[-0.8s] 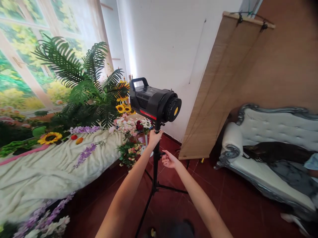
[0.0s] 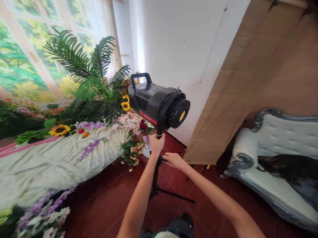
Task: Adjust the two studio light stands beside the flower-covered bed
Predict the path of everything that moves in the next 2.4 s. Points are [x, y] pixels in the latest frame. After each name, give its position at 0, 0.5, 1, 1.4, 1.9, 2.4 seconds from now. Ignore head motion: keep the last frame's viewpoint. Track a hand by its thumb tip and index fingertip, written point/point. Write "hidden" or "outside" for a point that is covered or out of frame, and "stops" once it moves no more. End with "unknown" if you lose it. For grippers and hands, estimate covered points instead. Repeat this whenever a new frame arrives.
black light stand with LED studio light: [158, 145] [158, 147] [158, 148] [157, 147] [157, 150] [162, 116]
left hand: [164, 134]/[161, 141] [163, 134]/[161, 141] [164, 135]/[161, 141] [158, 137]/[159, 136] [162, 156]/[160, 153] [162, 151]/[162, 156]
right hand: [164, 162]/[166, 161] [164, 161]/[166, 161] [170, 176]/[166, 172] [159, 159]/[164, 144] [150, 147]/[152, 148] [151, 110]/[152, 115]

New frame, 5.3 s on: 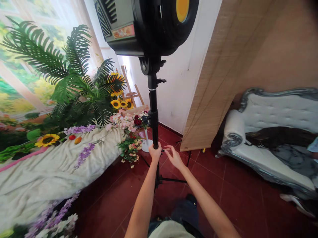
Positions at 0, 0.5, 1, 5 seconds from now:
right hand: [166, 153]/[165, 147] [164, 146]/[163, 143] [164, 148]/[165, 150] unknown

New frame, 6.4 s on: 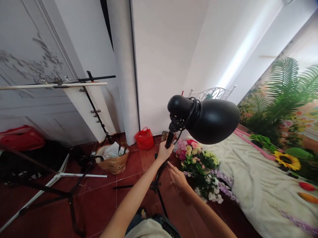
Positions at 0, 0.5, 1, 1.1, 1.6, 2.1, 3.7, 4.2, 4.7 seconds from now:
black light stand with dome reflector lamp: [165, 151] [164, 155] [165, 152] [168, 146] [172, 130] [170, 138] [170, 134] stops
left hand: [174, 145]/[170, 149] [154, 146]/[158, 145] [167, 161]/[166, 160] [167, 160]/[166, 161] [168, 157]/[167, 160] stops
right hand: [172, 173]/[166, 171] [167, 167]/[174, 153] [159, 153]/[160, 152] [161, 145]/[162, 144] [163, 128]/[165, 132] unknown

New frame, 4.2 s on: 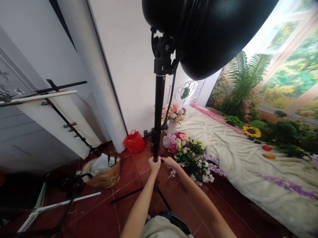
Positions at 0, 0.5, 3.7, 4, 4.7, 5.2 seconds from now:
black light stand with dome reflector lamp: [157, 134] [156, 135] [164, 138] [164, 138] hidden hidden
left hand: [159, 156]/[159, 161] [159, 157]/[159, 161] outside outside unknown
right hand: [161, 156]/[163, 162] [165, 163]/[162, 160] outside outside unknown

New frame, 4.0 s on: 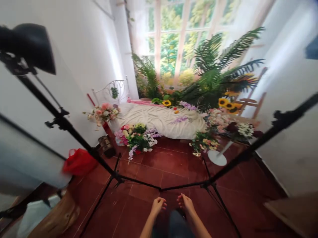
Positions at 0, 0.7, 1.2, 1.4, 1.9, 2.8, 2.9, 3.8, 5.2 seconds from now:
black light stand with LED studio light: [279, 124] [279, 124] [276, 115] [274, 115] [275, 112] [261, 137] [261, 137] [256, 139] [267, 124]
left hand: [169, 199]/[168, 201] [239, 182]/[239, 185] outside/[309, 117] outside outside/[312, 118] [285, 138]/[278, 140] [283, 138]/[277, 139] [264, 143]/[263, 143] [270, 141]/[265, 146]
right hand: [180, 193]/[179, 198] [272, 169]/[265, 171] [280, 155]/[288, 163] [278, 154]/[285, 163] [279, 153]/[283, 159] [282, 164]/[286, 170] [281, 161]/[286, 167] [262, 136]/[267, 133] [277, 152]/[279, 147]

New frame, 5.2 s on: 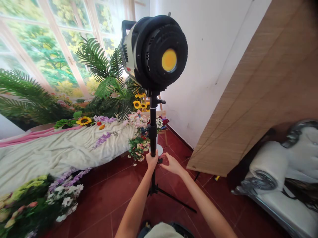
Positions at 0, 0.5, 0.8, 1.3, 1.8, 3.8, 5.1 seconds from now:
right hand: [161, 164]/[161, 157] [161, 160]/[162, 165] [160, 157]/[160, 165] [161, 162]/[161, 162] [161, 161]/[162, 163] unknown

